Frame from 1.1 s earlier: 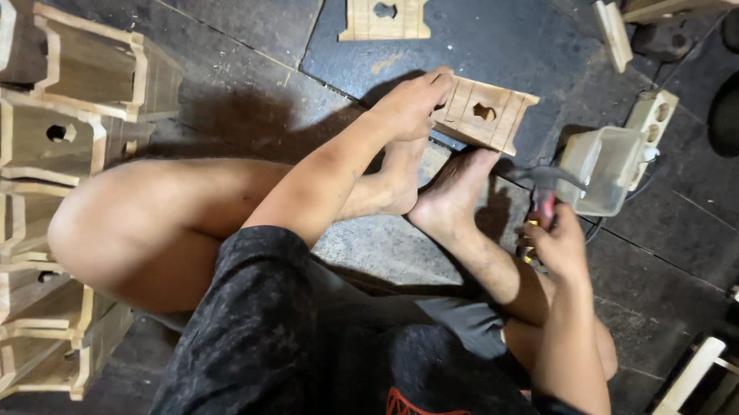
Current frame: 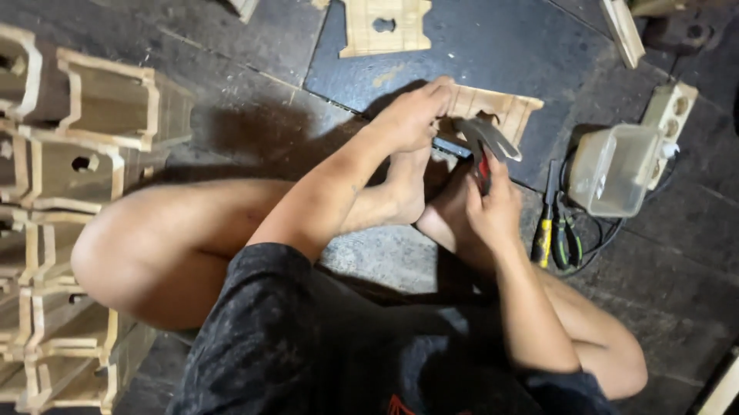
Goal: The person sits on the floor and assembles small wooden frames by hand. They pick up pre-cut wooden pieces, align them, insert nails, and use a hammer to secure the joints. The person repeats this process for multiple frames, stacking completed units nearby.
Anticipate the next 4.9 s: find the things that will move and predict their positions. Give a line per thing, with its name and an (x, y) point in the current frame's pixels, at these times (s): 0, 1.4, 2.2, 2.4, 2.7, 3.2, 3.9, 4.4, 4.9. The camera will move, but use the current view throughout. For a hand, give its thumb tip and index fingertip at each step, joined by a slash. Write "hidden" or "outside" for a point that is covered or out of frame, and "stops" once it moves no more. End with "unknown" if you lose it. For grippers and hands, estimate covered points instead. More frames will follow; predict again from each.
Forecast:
claw hammer with red and black handle: (484, 167) (492, 196) (503, 180) (507, 185) (501, 168) (474, 169) (469, 170) (524, 236) (523, 220)
partly assembled wooden frame with keyhole: (487, 121) (477, 132) (496, 109) (488, 112) (490, 115) (492, 117) (483, 120) (492, 122) (480, 87)
left hand: (433, 117)/(447, 105) (427, 131)/(432, 118) (443, 116)/(436, 115) (445, 115)/(444, 106) (451, 118)/(448, 105) (441, 118)/(439, 109) (426, 190)/(438, 162) (458, 136)/(509, 80) (473, 65)/(531, 11)
right hand: (477, 185)/(486, 156) (466, 188)/(482, 176) (475, 181)/(502, 160) (475, 191)/(492, 179) (477, 184)/(509, 160) (470, 180)/(476, 162) (463, 244)/(473, 236) (510, 247)/(541, 220) (509, 219)/(527, 205)

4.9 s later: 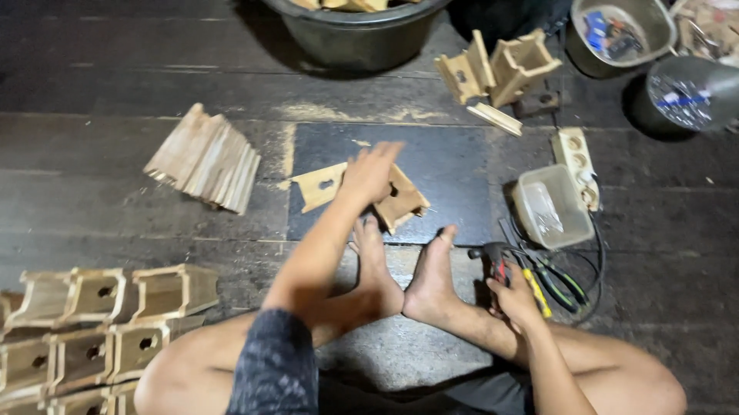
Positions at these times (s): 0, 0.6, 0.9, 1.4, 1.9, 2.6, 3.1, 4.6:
partly assembled wooden frame with keyhole: (395, 196) (405, 183) (409, 208) (412, 208) stops
small metal nail: hidden hidden hidden hidden (560, 228) (546, 211) (405, 211) hidden
left hand: (383, 185)/(401, 144) (398, 219)/(388, 173) (381, 224)/(408, 186) (390, 180)/(395, 168) (400, 183)/(399, 172) (406, 173)/(391, 176) (407, 175)/(396, 178) (402, 176)/(389, 181)
right hand: (485, 280)/(500, 263) (552, 219)/(558, 198) (538, 222)/(531, 217) (547, 216)/(552, 210) (562, 229)/(566, 220) (545, 213)/(554, 206) (406, 212)/(412, 204) (485, 293)/(489, 282)

